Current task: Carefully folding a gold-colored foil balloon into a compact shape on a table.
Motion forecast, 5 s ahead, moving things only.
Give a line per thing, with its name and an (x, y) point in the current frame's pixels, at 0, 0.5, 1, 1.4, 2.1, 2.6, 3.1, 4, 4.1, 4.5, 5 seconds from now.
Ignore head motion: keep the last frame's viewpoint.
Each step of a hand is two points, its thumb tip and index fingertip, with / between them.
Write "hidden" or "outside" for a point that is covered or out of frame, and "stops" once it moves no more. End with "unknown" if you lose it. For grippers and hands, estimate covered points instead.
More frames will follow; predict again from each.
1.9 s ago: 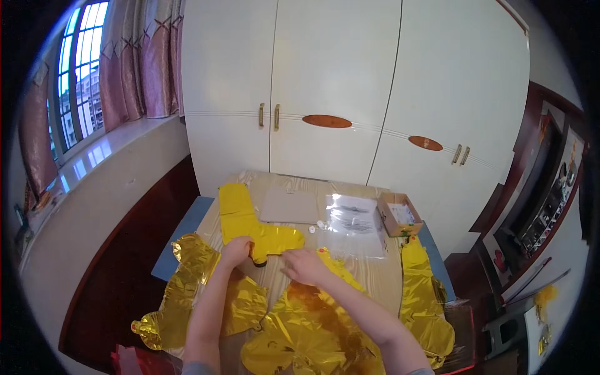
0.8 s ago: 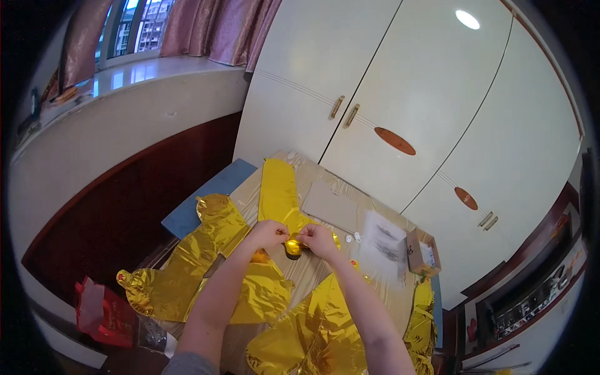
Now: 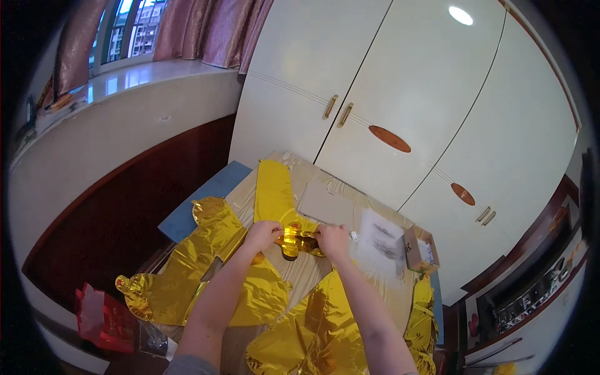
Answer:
gold L-shaped foil balloon: (284, 217) (288, 223) (287, 222) (288, 224) (289, 223) (284, 217) (285, 217) (374, 195) (380, 226) (349, 352) (339, 366)
left hand: (282, 232)/(280, 230) (281, 227)/(278, 226) (280, 226)/(277, 225) (280, 230)/(278, 228) (283, 227)/(279, 226) (280, 229)/(276, 228) (279, 171)/(279, 170) (335, 182)/(336, 175) (339, 226)/(343, 220) outside outside
right hand: (318, 234)/(318, 232) (336, 230)/(336, 225) (319, 256)/(322, 253) (317, 241)/(321, 240) (343, 229)/(342, 221) (281, 253)/(283, 236) (280, 252)/(286, 235) (285, 256)/(283, 246) (301, 252)/(281, 252) (400, 312)/(369, 314) (373, 373)/(372, 358)

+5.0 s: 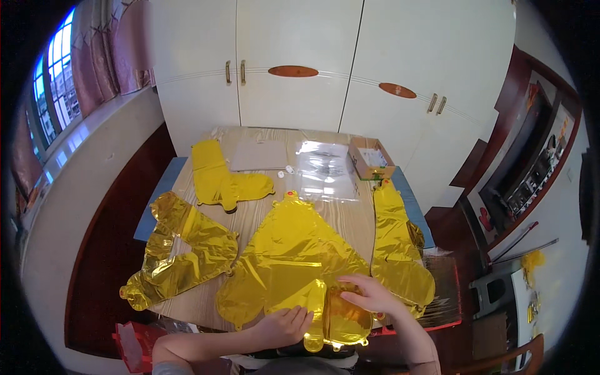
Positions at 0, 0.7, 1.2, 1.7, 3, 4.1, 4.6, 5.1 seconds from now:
left hand: (302, 325)/(307, 313) (294, 287)/(306, 255) (298, 289)/(306, 255) (302, 289)/(308, 257) (301, 289)/(307, 257) stops
right hand: (343, 294)/(340, 279) (327, 268)/(325, 251) (329, 269)/(327, 252) (330, 269)/(327, 252) (332, 264)/(338, 246) (339, 258)/(345, 237) (339, 259)/(343, 238) (342, 245)/(343, 236)

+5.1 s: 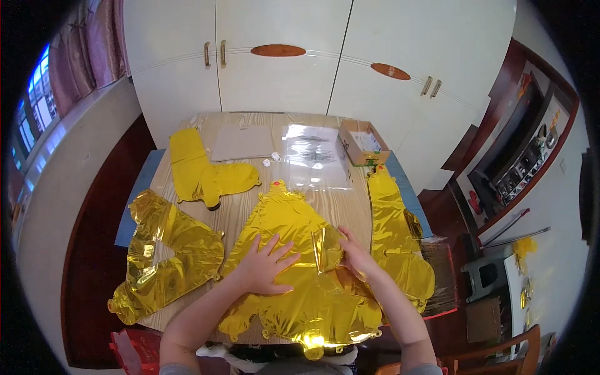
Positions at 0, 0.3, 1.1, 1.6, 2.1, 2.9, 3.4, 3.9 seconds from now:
gold L-shaped foil balloon: (307, 300) (305, 300) (304, 300) (304, 301) (301, 305) (309, 311) (310, 312) (296, 306)
left hand: (291, 289)/(296, 255) (291, 289)/(297, 254) (290, 289)/(286, 262) (296, 268)/(295, 249) (301, 288)/(314, 267) (300, 296)/(317, 268) (299, 298)/(317, 267) (300, 293)/(318, 268)
right hand: (337, 239)/(337, 229) (333, 259)/(326, 249) (310, 278)/(307, 237) (311, 280)/(307, 234) (309, 282)/(305, 234) (378, 337)/(384, 337) (346, 343)/(344, 342) (300, 344)/(301, 337)

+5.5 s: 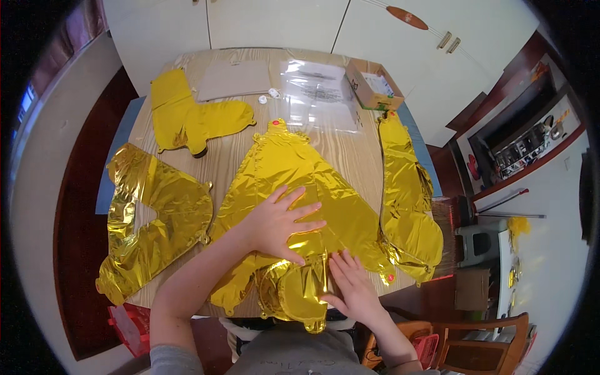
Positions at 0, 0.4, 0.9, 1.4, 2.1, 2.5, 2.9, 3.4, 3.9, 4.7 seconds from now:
gold L-shaped foil balloon: (296, 277) (293, 277) (294, 278) (293, 277) (293, 276) (293, 277) (293, 279) (289, 283) (290, 289) (290, 289)
right hand: (319, 298)/(331, 261) (317, 299)/(324, 266) (316, 307)/(321, 254) (327, 319)/(320, 283) (332, 315)/(318, 306) (326, 298)/(321, 280) (323, 302)/(316, 262) (320, 302)/(314, 261) (327, 311)/(325, 295) (331, 314)/(324, 312)

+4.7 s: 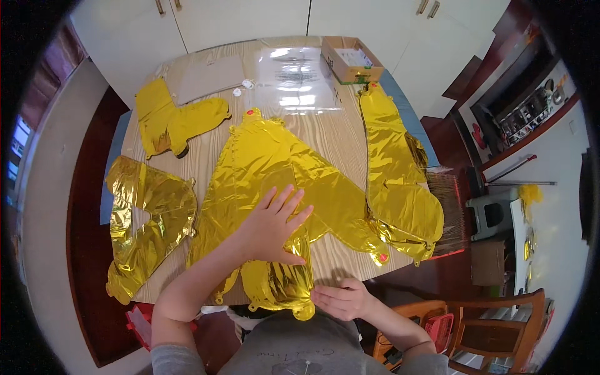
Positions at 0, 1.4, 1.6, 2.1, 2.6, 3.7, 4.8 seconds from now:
gold L-shaped foil balloon: (278, 275) (274, 264) (276, 262) (276, 263) (276, 262) (280, 273) hidden
large gold A-shaped foil balloon: (272, 183) (272, 183) (268, 174) (268, 172) (263, 173) (261, 175) (262, 181)
left hand: (303, 263)/(308, 206) (298, 248)/(302, 195) (298, 245)/(301, 192) (299, 245)/(298, 190) (300, 244)/(298, 189) (283, 196)/(278, 174) (271, 213)/(270, 173)
right hand: (323, 298)/(316, 297) (333, 218)/(351, 185) (339, 214)/(356, 185) (337, 209)/(348, 180) (361, 227)/(363, 191) (271, 236)/(273, 221) (304, 229)/(302, 195)

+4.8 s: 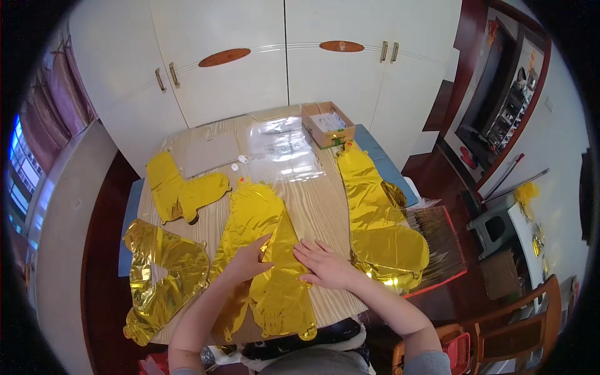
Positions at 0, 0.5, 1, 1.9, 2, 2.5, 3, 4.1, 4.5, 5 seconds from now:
left hand: (272, 267)/(268, 235) (286, 221)/(274, 219) (280, 220)/(275, 220) (298, 245)/(295, 222) (296, 249)/(292, 227) (295, 247)/(292, 221) (298, 253)/(286, 204) (295, 265)/(289, 229) (249, 263)/(242, 242) (243, 262)/(239, 246)
right hand: (302, 278)/(296, 250) (301, 280)/(296, 250) (301, 281)/(296, 250) (307, 275)/(297, 255) (307, 276)/(297, 255) (308, 279)/(299, 261) (320, 292)/(308, 281) (318, 277)/(308, 263) (306, 264)/(301, 245) (295, 255)/(296, 234)

